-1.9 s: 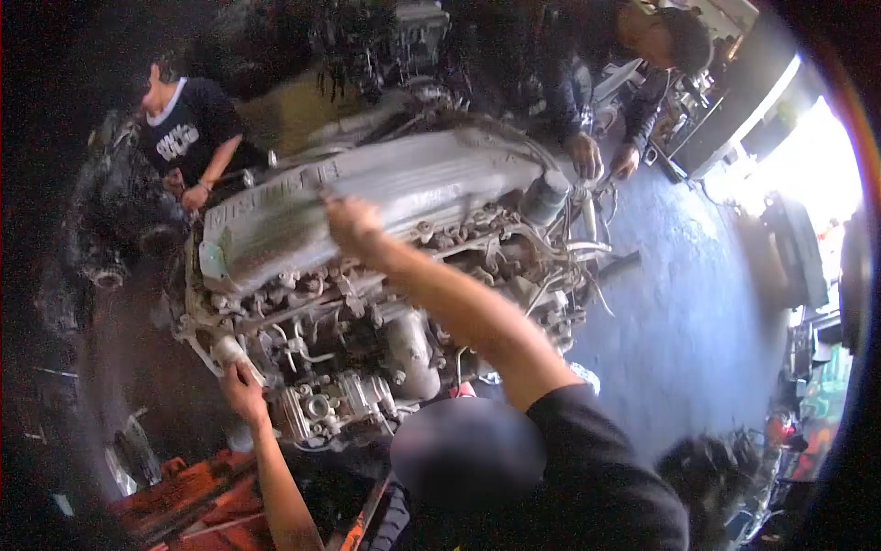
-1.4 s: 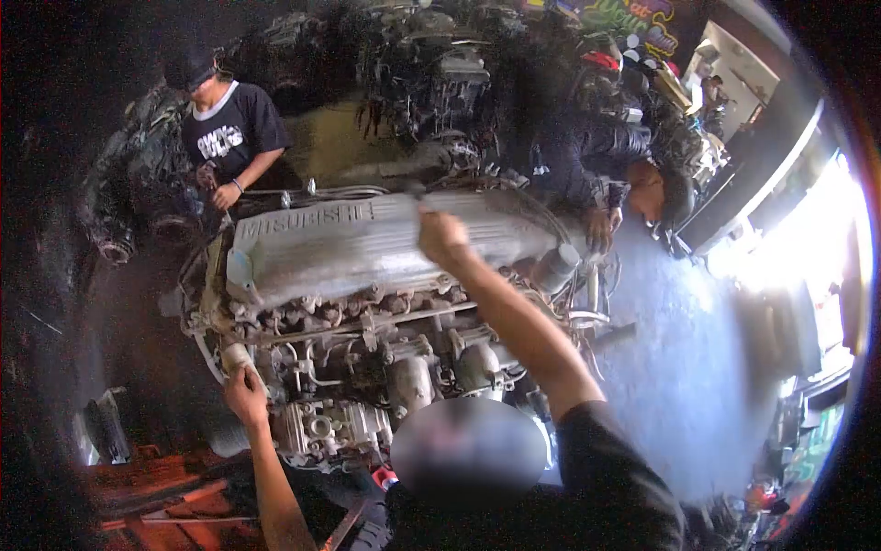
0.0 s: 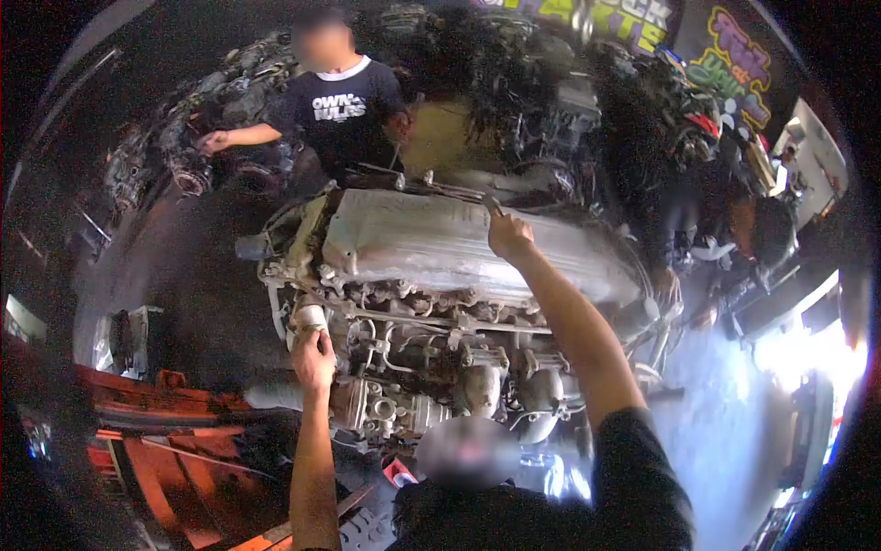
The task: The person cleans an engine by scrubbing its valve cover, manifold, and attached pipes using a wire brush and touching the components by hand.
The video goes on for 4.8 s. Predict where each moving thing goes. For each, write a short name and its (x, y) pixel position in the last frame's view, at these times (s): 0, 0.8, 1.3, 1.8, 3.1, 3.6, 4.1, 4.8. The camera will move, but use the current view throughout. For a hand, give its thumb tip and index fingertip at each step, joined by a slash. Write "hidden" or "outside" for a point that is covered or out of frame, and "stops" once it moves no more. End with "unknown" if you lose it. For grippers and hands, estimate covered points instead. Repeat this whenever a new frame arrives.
wire brush: (493, 209) (509, 238) (572, 340) (578, 366) (477, 284) (473, 286) (558, 211) (578, 203)
left hand: (323, 333)/(319, 339) (323, 332)/(320, 333) (321, 335)/(317, 336) (324, 338)/(308, 328) (327, 338)/(289, 340) (330, 339)/(297, 343) (324, 338)/(306, 338) (322, 344)/(296, 342)
right hand: (492, 225)/(492, 219) (522, 259)/(504, 225) (572, 379)/(575, 362) (579, 403)/(582, 383) (488, 305)/(461, 273) (477, 298)/(471, 290) (560, 243)/(563, 238) (574, 240)/(574, 235)

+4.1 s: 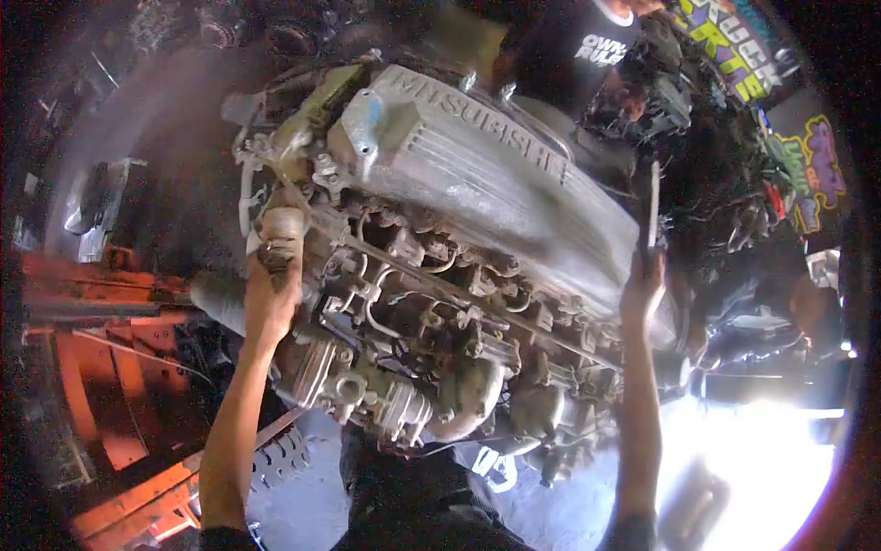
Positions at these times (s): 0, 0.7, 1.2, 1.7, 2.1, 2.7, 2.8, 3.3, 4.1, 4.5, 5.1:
wire brush: (654, 218) (675, 219) (654, 208) (663, 214) (669, 219) (649, 209) (648, 207) (507, 412) (484, 462) (596, 454) (581, 452)
left hand: (294, 261)/(271, 251) (289, 268)/(256, 254) (294, 268)/(262, 258) (287, 289)/(257, 268) (287, 277)/(259, 259) (296, 275)/(264, 260) (295, 277)/(264, 261) (310, 279)/(258, 249) (304, 262)/(254, 231) (294, 244)/(253, 222) (294, 255)/(250, 235)
right hand: (640, 255)/(643, 250) (650, 256)/(651, 250) (640, 247)/(642, 251) (639, 252)/(642, 254) (641, 252)/(644, 254) (638, 249)/(641, 254) (636, 251)/(638, 257) (489, 450)/(487, 447) (471, 490)/(501, 466) (569, 485)/(595, 466) (568, 490)/(583, 463)

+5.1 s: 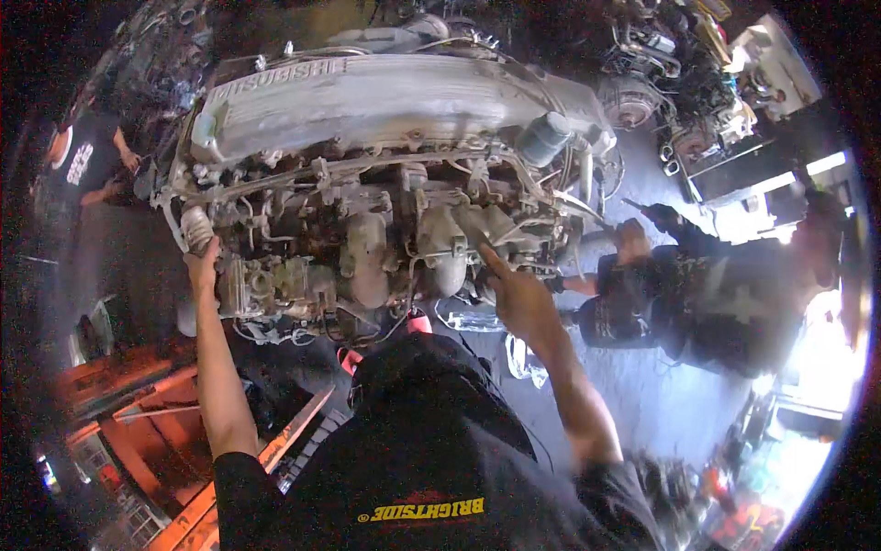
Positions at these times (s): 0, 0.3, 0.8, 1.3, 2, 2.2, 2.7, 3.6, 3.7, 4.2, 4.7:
wire brush: (475, 236) (467, 211) (441, 190) (429, 184) (367, 208) (347, 265) (381, 228) (375, 251) (366, 249) (212, 180) (245, 152)
right hand: (496, 283)/(488, 246) (492, 253)/(478, 219) (457, 209)/(447, 192) (445, 204)/(437, 190) (388, 258)/(376, 223) (383, 306)/(362, 271) (405, 272)/(391, 238) (405, 302)/(392, 261) (396, 295)/(379, 256) (238, 228)/(226, 183) (258, 199)/(254, 155)

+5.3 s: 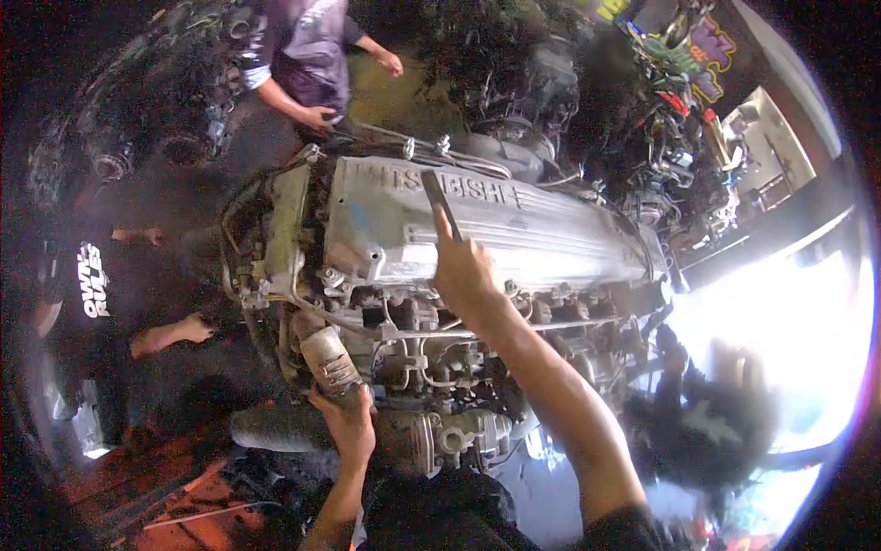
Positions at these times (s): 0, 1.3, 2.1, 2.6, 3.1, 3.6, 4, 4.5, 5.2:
wire brush: (439, 204) (427, 173) (450, 238) (309, 409) (252, 385) (260, 222) (264, 212) (264, 196) (282, 188)
left hand: (362, 386)/(326, 376) (360, 388)/(315, 381) (371, 383)/(333, 377) (351, 473)/(337, 441) (280, 423)/(255, 407) (255, 256)/(253, 232) (256, 246)/(258, 221) (258, 230)/(261, 205) (281, 218)/(276, 194)
right hand: (446, 259)/(446, 207) (433, 213)/(436, 184) (452, 291)/(457, 240) (360, 464)/(357, 442) (403, 446)/(422, 410) (413, 427)/(425, 404) (409, 427)/(425, 409) (424, 430)/(423, 411) (415, 427)/(421, 408)

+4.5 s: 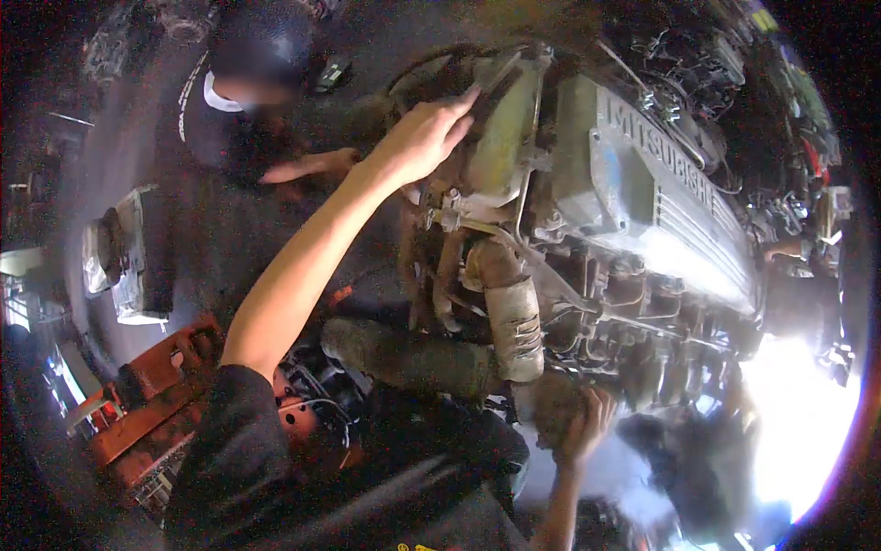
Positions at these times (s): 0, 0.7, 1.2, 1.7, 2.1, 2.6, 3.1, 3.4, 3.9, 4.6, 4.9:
wire brush: (489, 83) (512, 81) (516, 102) (524, 101) (528, 105) (526, 109) (529, 97) (521, 158) (511, 145) (519, 151) (517, 148)
left hand: (469, 124)/(476, 92) (502, 119)/(496, 85) (511, 144)/(502, 113) (536, 136)/(517, 109) (525, 154)/(512, 121) (523, 152)/(512, 113) (517, 150)/(515, 106) (495, 221)/(503, 164) (493, 205)/(495, 156) (496, 206)/(503, 158) (494, 201)/(501, 160)

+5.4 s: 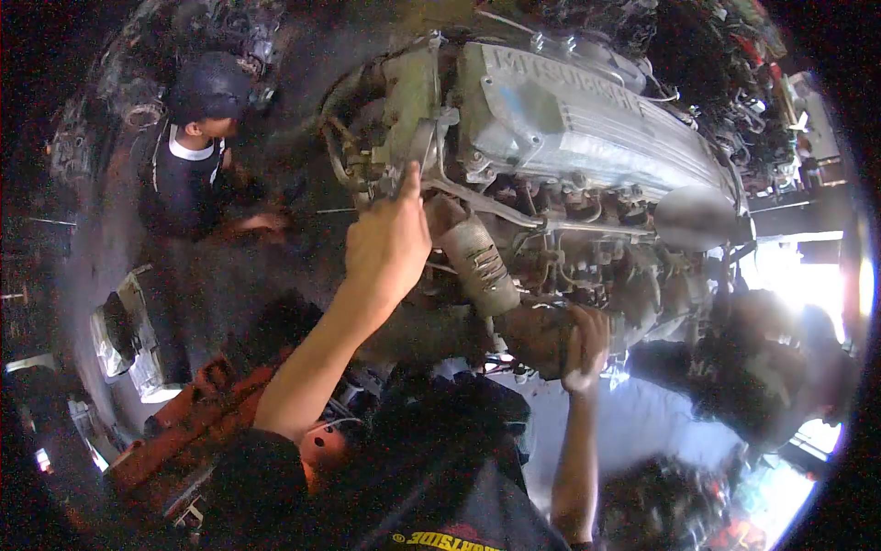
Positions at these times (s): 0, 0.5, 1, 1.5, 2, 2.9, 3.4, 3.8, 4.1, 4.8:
wire brush: (417, 154) (420, 159) (425, 159) (419, 172) (401, 160) (409, 155) (385, 195) (388, 160) (343, 196) (352, 128)
left hand: (420, 210)/(410, 176) (420, 222)/(414, 171) (417, 226)/(418, 170) (404, 241)/(405, 186) (410, 218)/(390, 178) (412, 217)/(401, 174) (380, 238)/(370, 198) (397, 196)/(383, 170) (346, 239)/(332, 202) (340, 146)/(341, 131)

